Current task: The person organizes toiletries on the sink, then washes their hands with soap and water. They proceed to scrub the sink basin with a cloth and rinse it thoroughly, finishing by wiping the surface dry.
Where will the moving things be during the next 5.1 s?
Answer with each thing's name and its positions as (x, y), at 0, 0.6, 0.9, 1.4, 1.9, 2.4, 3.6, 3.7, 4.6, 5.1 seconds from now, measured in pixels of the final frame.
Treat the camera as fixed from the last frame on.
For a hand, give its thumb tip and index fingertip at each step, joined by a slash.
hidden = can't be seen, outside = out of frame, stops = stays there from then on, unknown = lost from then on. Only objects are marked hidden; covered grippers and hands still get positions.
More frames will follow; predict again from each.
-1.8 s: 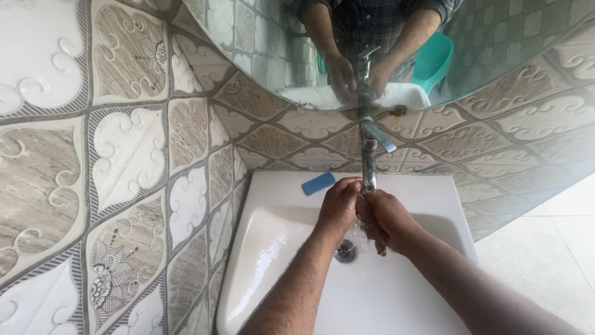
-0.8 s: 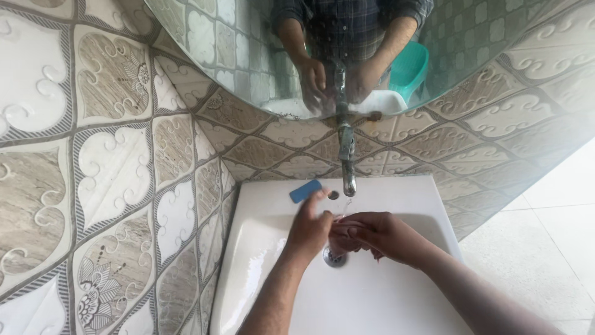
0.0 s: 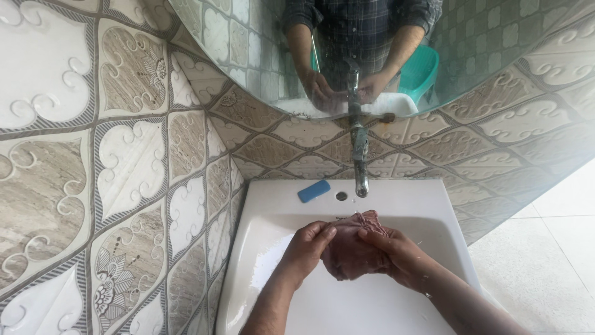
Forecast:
reddish-pink cloth: (355, 248) (392, 196) (362, 198) (355, 188) (317, 190) (354, 194) (406, 200) (399, 198) (327, 187) (406, 209)
left hand: (332, 225)/(338, 234) (273, 245)/(268, 236) (254, 267)/(252, 250) (255, 268)/(251, 250) (255, 272)/(252, 254) (253, 272)/(250, 253) (256, 262)/(249, 234) (258, 255)/(252, 229) (260, 246)/(255, 224) (256, 246)/(252, 225)
right hand: (365, 230)/(353, 237) (396, 194)/(395, 183) (358, 210)/(359, 197) (329, 195)/(350, 176) (301, 207)/(308, 186) (336, 217)/(342, 191) (394, 194)/(405, 181) (378, 188)/(401, 175) (306, 198)/(321, 172) (390, 205)/(405, 187)

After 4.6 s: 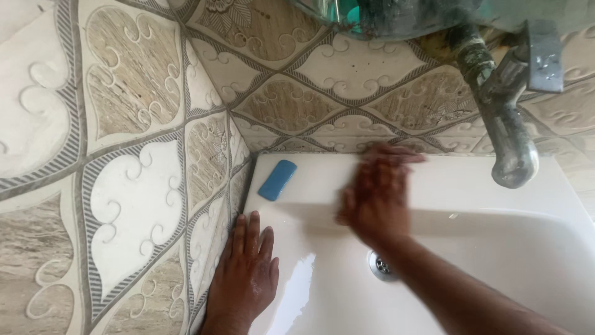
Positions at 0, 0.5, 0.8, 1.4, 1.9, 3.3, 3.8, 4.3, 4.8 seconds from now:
reddish-pink cloth: (381, 167) (513, 203) (398, 171) (504, 189) (412, 190) (451, 174) (323, 177) (371, 176) (433, 168)
right hand: (345, 184)/(373, 143) (484, 196)/(510, 167) (356, 191)/(384, 152) (473, 189)/(493, 170) (411, 182)/(412, 153) (470, 203)/(441, 163) (338, 200)/(327, 170) (383, 207)/(368, 173) (451, 193)/(436, 163)

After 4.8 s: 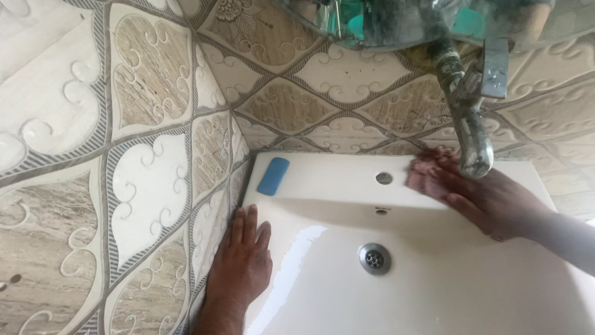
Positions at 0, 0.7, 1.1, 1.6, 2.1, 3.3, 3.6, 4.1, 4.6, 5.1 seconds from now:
reddish-pink cloth: (432, 174) (388, 175) (355, 175) (452, 179) (312, 172) (442, 185) (314, 171) (439, 173) (409, 175) (325, 167)
left hand: (268, 252)/(266, 221) (269, 251)/(267, 220) (273, 253)/(267, 220) (274, 253)/(266, 219) (272, 252)/(268, 218) (271, 250)/(268, 217) (271, 248)/(268, 216) (277, 249)/(270, 216) (342, 303)/(304, 245) (346, 303)/(310, 245)
right hand: (449, 198)/(435, 170) (401, 202)/(389, 167) (359, 204)/(350, 170) (469, 205)/(452, 173) (320, 197)/(315, 168) (444, 208)/(425, 169) (323, 196)/(314, 167) (440, 199)/(422, 165) (424, 203)/(412, 167) (332, 192)/(324, 164)

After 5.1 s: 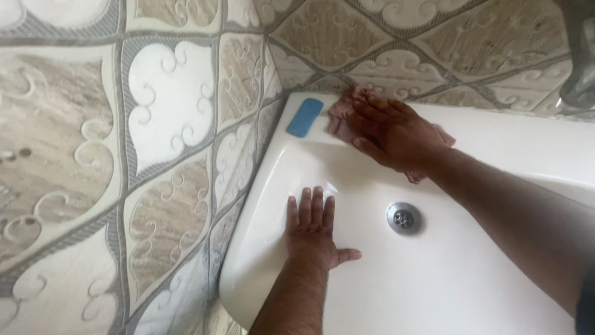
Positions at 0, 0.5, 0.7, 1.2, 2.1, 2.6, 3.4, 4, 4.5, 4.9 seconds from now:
reddish-pink cloth: (353, 117) (476, 140) (384, 124) (486, 144) (468, 131) (389, 124) (386, 124) (364, 116) (487, 131) (341, 114)
left hand: (359, 255)/(329, 198) (354, 248)/(326, 195) (355, 249)/(327, 195) (352, 250)/(324, 198) (304, 202)/(310, 174) (292, 193)/(300, 175) (305, 202)/(301, 176) (301, 198)/(298, 174) stops
right hand: (358, 144)/(353, 115) (491, 170)/(467, 148) (386, 150)/(378, 119) (500, 161)/(485, 129) (480, 158)/(477, 127) (392, 150)/(386, 123) (398, 152)/(387, 121) (376, 140)/(367, 113) (507, 168)/(475, 123) (343, 137)/(341, 108)

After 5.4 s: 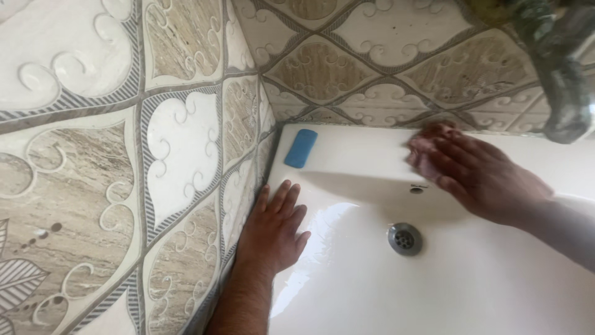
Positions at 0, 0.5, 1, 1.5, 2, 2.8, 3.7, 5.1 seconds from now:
reddish-pink cloth: (430, 152) (356, 144) (348, 138) (532, 156) (392, 151) (356, 142) (340, 141) (491, 155)
right hand: (440, 184)/(426, 144) (362, 167)/(358, 129) (352, 159)/(348, 133) (544, 184)/(524, 140) (408, 178)/(395, 147) (368, 168)/(358, 140) (350, 170)/(339, 138) (510, 193)/(469, 151)

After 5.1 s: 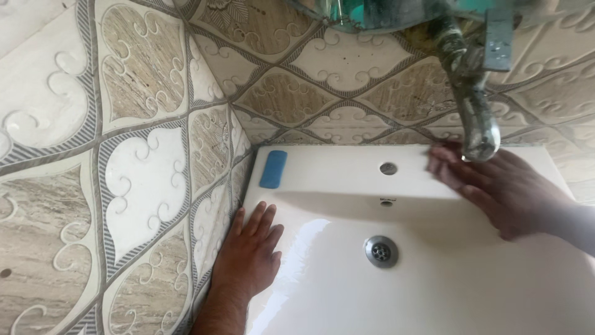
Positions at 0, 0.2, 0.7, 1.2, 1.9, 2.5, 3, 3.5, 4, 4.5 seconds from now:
reddish-pink cloth: (449, 166) (328, 157) (447, 163) (309, 157) (395, 156) (435, 162) (304, 150) (437, 163) (322, 163) (497, 160)
right hand: (471, 201)/(429, 163) (331, 184)/(317, 151) (467, 183)/(426, 155) (317, 185)/(306, 156) (403, 186)/(388, 149) (470, 185)/(417, 157) (311, 179)/(306, 144) (451, 208)/(419, 165) (335, 196)/(322, 157) (482, 174)/(485, 140)

